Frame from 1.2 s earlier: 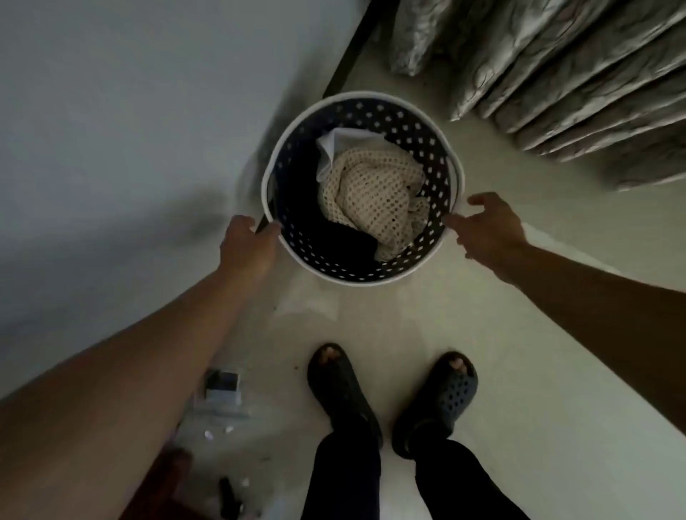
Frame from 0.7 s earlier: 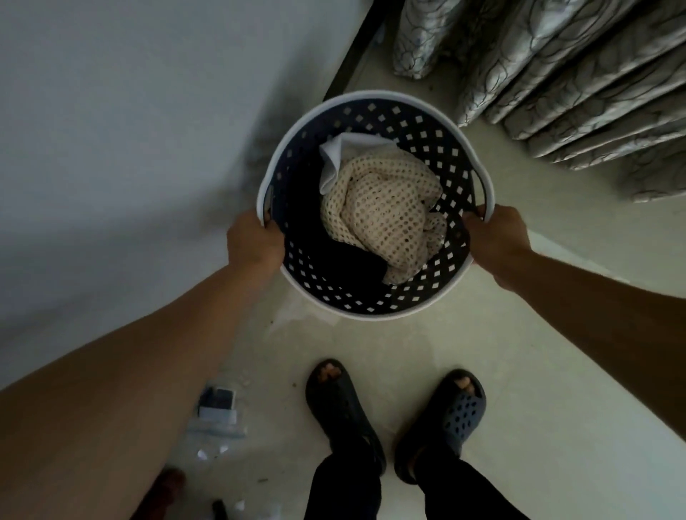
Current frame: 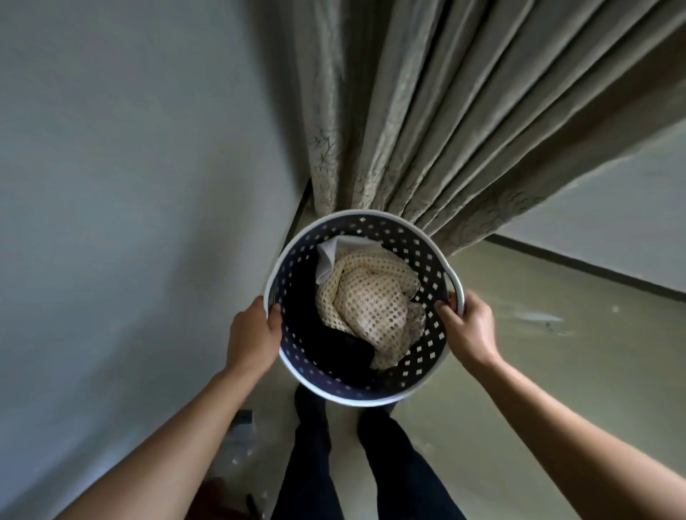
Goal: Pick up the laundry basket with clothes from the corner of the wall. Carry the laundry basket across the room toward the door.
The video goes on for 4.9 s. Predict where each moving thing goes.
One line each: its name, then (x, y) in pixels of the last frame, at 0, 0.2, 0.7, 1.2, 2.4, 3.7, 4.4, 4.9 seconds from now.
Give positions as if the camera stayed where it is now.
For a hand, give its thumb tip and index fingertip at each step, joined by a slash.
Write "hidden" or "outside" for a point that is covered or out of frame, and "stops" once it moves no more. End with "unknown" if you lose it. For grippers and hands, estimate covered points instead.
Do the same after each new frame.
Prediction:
round perforated laundry basket with clothes: (363, 308) (392, 338) outside outside outside hidden hidden hidden
left hand: (275, 299)/(276, 312) (270, 307)/(272, 320) (528, 381)/(501, 364) outside outside unknown
right hand: (440, 305)/(442, 308) (499, 329)/(494, 347) outside outside outside unknown

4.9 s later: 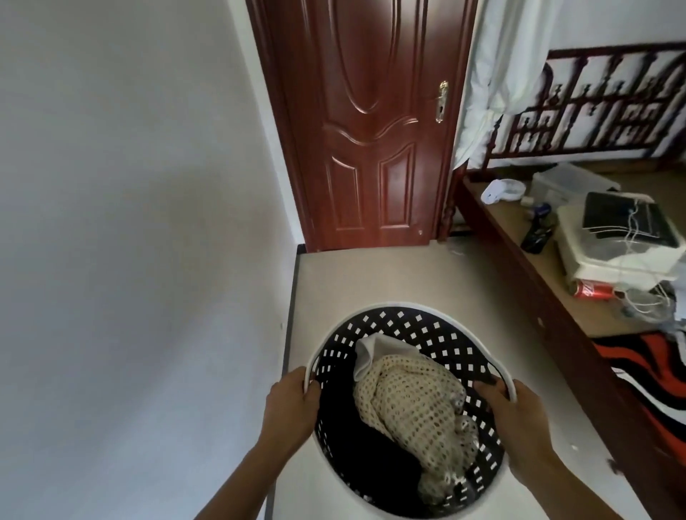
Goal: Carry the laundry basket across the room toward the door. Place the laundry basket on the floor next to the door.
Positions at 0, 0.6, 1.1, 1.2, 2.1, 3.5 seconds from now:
round perforated laundry basket with clothes: (409, 413) (398, 239) (389, 171) (388, 168) (328, 167) (310, 273)
left hand: (311, 378)/(313, 399) (341, 229)/(344, 231) (347, 168)/(350, 167) (348, 165)/(351, 165) (306, 179)/(311, 180) (308, 287)/(306, 290)
right hand: (474, 388)/(491, 403) (433, 222)/(439, 234) (418, 165)/(422, 169) (414, 159)/(419, 167) (336, 159)/(336, 158) (315, 261)/(317, 262)

